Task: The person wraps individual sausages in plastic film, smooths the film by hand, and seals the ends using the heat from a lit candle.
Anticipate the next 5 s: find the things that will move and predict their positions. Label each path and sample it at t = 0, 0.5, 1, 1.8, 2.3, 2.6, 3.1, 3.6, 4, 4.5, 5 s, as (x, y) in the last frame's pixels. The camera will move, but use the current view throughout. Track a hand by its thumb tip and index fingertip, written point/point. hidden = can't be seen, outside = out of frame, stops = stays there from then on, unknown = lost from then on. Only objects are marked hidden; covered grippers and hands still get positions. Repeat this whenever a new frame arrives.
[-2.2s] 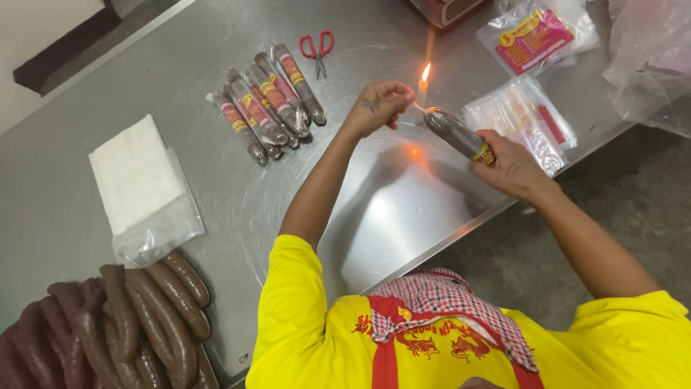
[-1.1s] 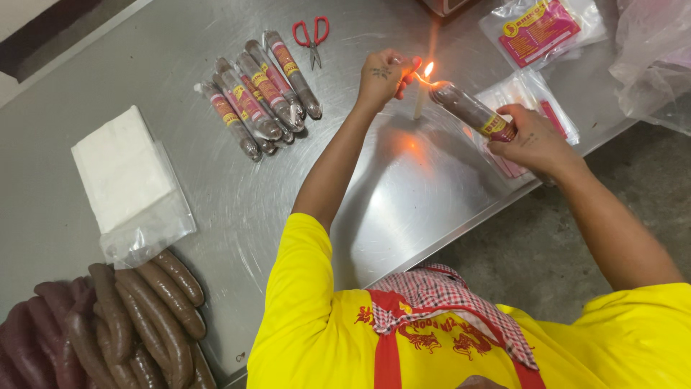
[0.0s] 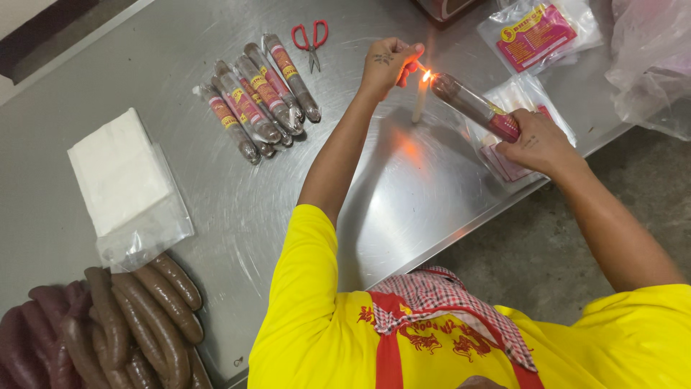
film-wrapped sausage with red and yellow label: (479, 110) (483, 110) (484, 107) (486, 112) (486, 114) (510, 161) (442, 162) (448, 188) (448, 186) (465, 191) (469, 177)
left hand: (421, 45)/(411, 57) (422, 45)/(413, 57) (420, 45)/(411, 57) (421, 45)/(412, 58) (417, 48)/(411, 64) (435, 171)/(441, 180) (421, 201)/(407, 167) (431, 199)/(437, 176) (458, 183)/(440, 166) (451, 165)/(458, 170) (432, 151)/(434, 155)
right hand: (496, 149)/(512, 124) (502, 150)/(518, 120) (503, 144)/(524, 117) (509, 147)/(530, 125) (511, 148)/(533, 125) (512, 172)/(516, 155) (453, 215)/(454, 187) (439, 233)/(435, 194) (449, 222)/(451, 188) (456, 221)/(464, 193) (464, 199)/(465, 184)

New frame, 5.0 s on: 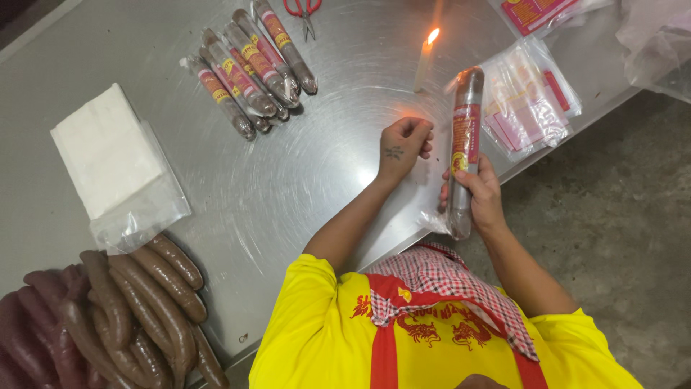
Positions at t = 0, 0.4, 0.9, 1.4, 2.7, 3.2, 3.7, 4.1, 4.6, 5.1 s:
film-wrapped sausage with red and yellow label: (465, 151) (444, 86) (428, 82) (426, 66) (342, 147) (309, 137) (297, 174) (306, 175) (229, 97) (130, 148)
left hand: (428, 124)/(430, 128) (415, 132)/(419, 136) (410, 134)/(416, 138) (404, 136)/(410, 140) (328, 87)/(310, 75) (390, 139)/(390, 113) (389, 146)/(351, 112) (337, 130)/(344, 131) (281, 214)/(270, 212) (225, 203)/(227, 203)
right hand: (460, 174)/(461, 158) (448, 104)/(452, 91) (443, 103)/(447, 86) (442, 88)/(446, 75) (397, 145)/(388, 130) (399, 154)/(398, 120) (418, 169)/(395, 152) (393, 190)/(384, 163) (279, 99)/(278, 64) (305, 161)/(299, 138)

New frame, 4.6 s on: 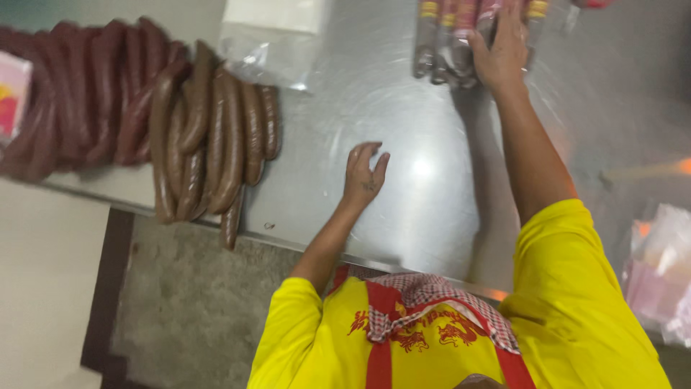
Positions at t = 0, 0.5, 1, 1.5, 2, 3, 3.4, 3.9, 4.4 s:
film-wrapped sausage with red and yellow label: (488, 22) (403, 16) (403, 16) (403, 16) (403, 16) hidden hidden hidden hidden
clear plastic film sheet: hidden (279, 58) (312, 52) (316, 49) (298, 100) (326, 156) (317, 162) (348, 156) (403, 199)
clear plastic film sheet: hidden hidden hidden (304, 52) (275, 104) (308, 160) (293, 165) (288, 133) (152, 49)
left hand: (384, 153)/(376, 142) (333, 92)/(335, 93) (329, 78)/(319, 92) (359, 70)/(358, 71) (356, 152)/(364, 144) (398, 244)/(391, 230) (400, 202)/(396, 190) (227, 107)/(222, 90) (152, 25)/(123, 10)
right hand: (476, 42)/(512, 6) (449, 127)/(466, 103) (427, 178)/(433, 161) (431, 192)/(436, 176) (392, 181)/(394, 171) (407, 204)/(407, 197) (389, 209)/(391, 205) (460, 197)/(470, 207) (509, 242)/(514, 233)

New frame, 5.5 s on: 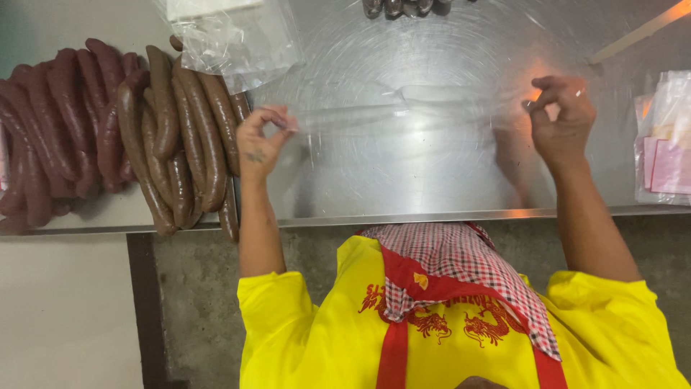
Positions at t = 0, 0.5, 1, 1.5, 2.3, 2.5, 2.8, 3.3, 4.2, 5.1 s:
clear plastic film sheet: (410, 124) (395, 142) (425, 144) (424, 123) (432, 83) (445, 82) (445, 115) (448, 115) (432, 131) (405, 101)
left hand: (297, 127)/(284, 119) (311, 126)/(294, 119) (336, 124)/(324, 114) (331, 78)/(326, 67) (311, 78)/(306, 59) (311, 70)/(300, 47) (344, 179)/(342, 168) (347, 185)/(348, 174) (341, 201)/(338, 194) (312, 70)/(295, 72)
right hand: (528, 99)/(538, 107) (489, 129)/(506, 108) (505, 101)/(501, 98) (501, 66)/(503, 69) (503, 54)/(514, 31) (488, 136)/(495, 118) (508, 140)/(522, 137) (525, 143)/(540, 124) (517, 175)/(524, 162) (489, 68)/(499, 55)

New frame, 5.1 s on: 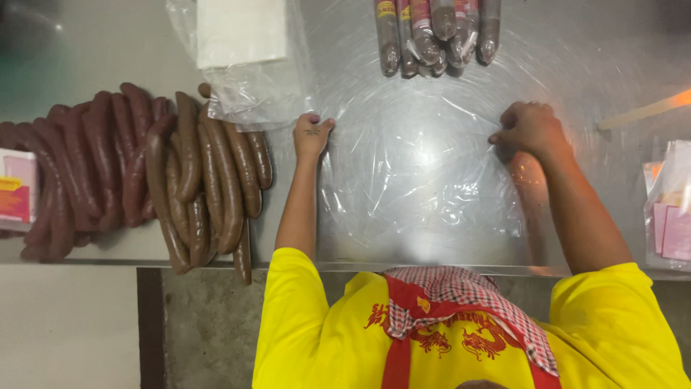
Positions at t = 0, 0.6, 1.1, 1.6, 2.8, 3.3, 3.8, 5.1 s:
red and yellow printed plastic label: hidden hidden hidden hidden (668, 188) (646, 199) outside (666, 201)
left hand: (333, 120)/(317, 121) (324, 122)/(318, 120) (317, 118)/(303, 110) (289, 150)/(281, 150) (517, 204)/(518, 196) (614, 185)/(644, 169) (622, 195)/(619, 174) (626, 170)/(609, 170)
right hand: (498, 133)/(508, 122) (481, 134)/(482, 136) (478, 139)/(480, 135) (581, 196)/(582, 186) (633, 179)/(631, 180) (643, 194)/(646, 188) outside (608, 213)/(617, 213)

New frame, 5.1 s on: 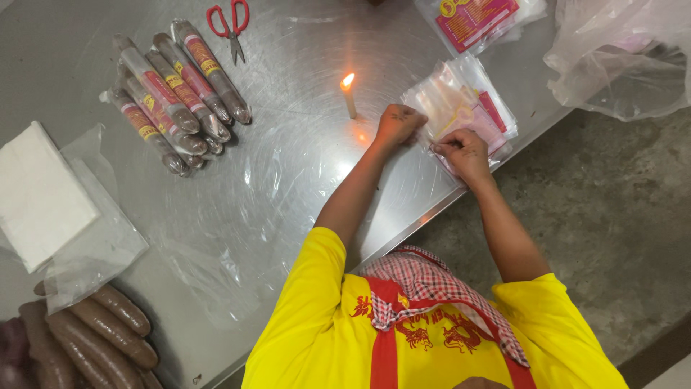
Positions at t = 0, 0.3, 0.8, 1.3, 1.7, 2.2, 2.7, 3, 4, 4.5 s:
clear plastic film sheet: (248, 221) (248, 221) (248, 221) (248, 221) (248, 221) (248, 221) (248, 221) (269, 248) (265, 235) (257, 232)
red and yellow printed plastic label: (458, 117) (468, 123) (607, 139) (426, 199) (305, 226) (268, 233) (282, 216) (276, 218) stops
left hand: (423, 111)/(417, 117) (426, 111)/(417, 118) (433, 99)/(419, 80) (387, 155)/(395, 149) (254, 202)/(262, 197) (297, 261)/(296, 248) (289, 275)/(254, 253) (243, 312)/(223, 321) (243, 302)/(232, 301) (238, 310)/(236, 303)
right hand: (437, 148)/(442, 144) (497, 121)/(501, 120) (643, 132)/(637, 136) (459, 142)/(436, 156) (334, 183)/(329, 178) (332, 197)/(313, 200) (322, 238)/(315, 201) (389, 215)/(400, 192) (395, 200)/(389, 194) (410, 197)/(403, 177)

